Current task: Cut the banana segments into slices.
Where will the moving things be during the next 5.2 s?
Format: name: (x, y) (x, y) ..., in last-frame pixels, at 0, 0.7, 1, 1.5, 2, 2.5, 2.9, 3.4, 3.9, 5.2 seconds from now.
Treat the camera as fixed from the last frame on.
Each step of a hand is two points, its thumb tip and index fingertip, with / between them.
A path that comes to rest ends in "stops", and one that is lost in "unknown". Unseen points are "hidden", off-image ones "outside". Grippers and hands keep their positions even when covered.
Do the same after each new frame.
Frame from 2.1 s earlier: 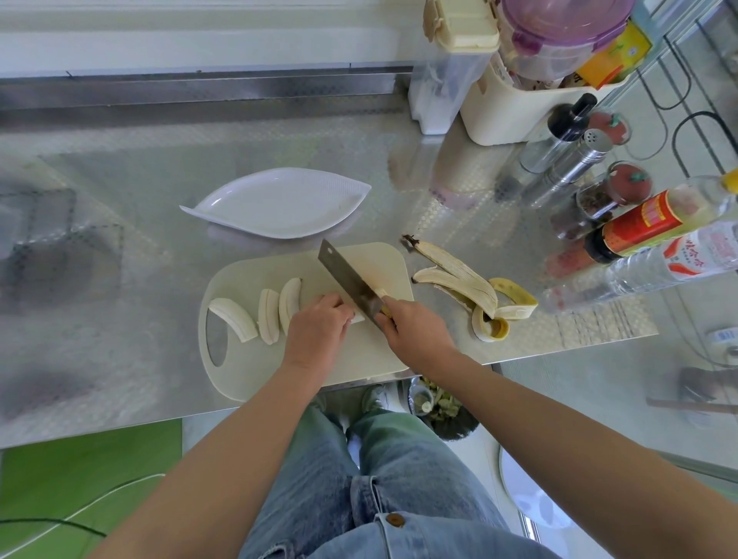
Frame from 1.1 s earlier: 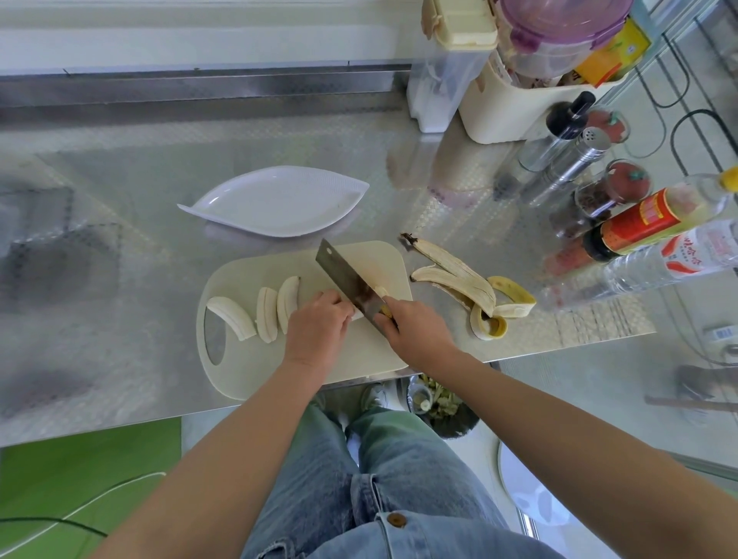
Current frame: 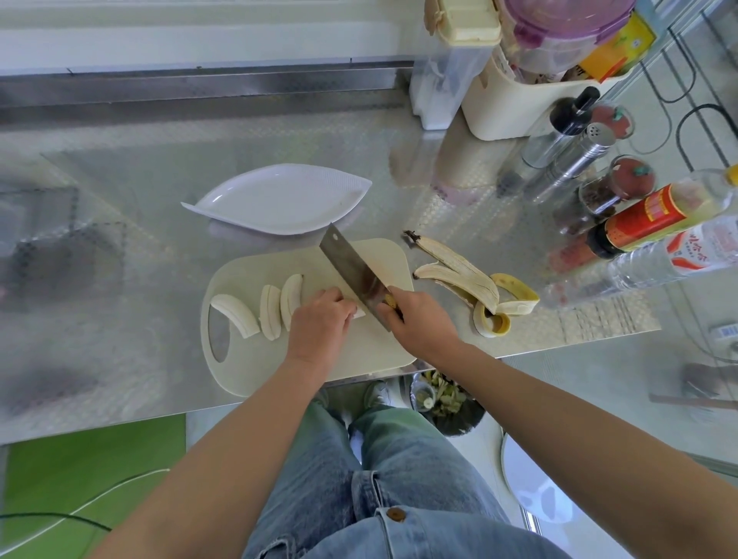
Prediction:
steel cleaver with yellow handle: (356, 273) (352, 282) (353, 280) (349, 286) (350, 283) (349, 285) (358, 281) (349, 285) (351, 283) (346, 288)

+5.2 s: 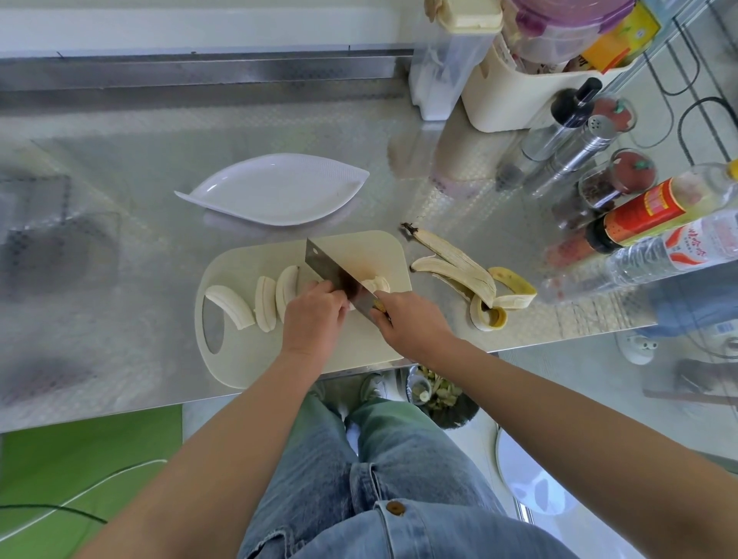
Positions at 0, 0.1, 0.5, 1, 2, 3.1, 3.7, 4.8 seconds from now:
steel cleaver with yellow handle: (343, 280) (343, 281) (350, 270) (348, 274) (352, 267) (352, 271) (352, 271) (342, 268)
peeled banana segment: (285, 292) (285, 292) (285, 292) (285, 292) (285, 292) (285, 292) (285, 292) (309, 296)
left hand: (343, 310)/(343, 308) (343, 310)/(342, 307) (350, 311)/(349, 310) (350, 309)/(349, 308) (349, 307)/(350, 306) (349, 306)/(346, 307) (349, 305)/(348, 304) (308, 303)/(301, 291)

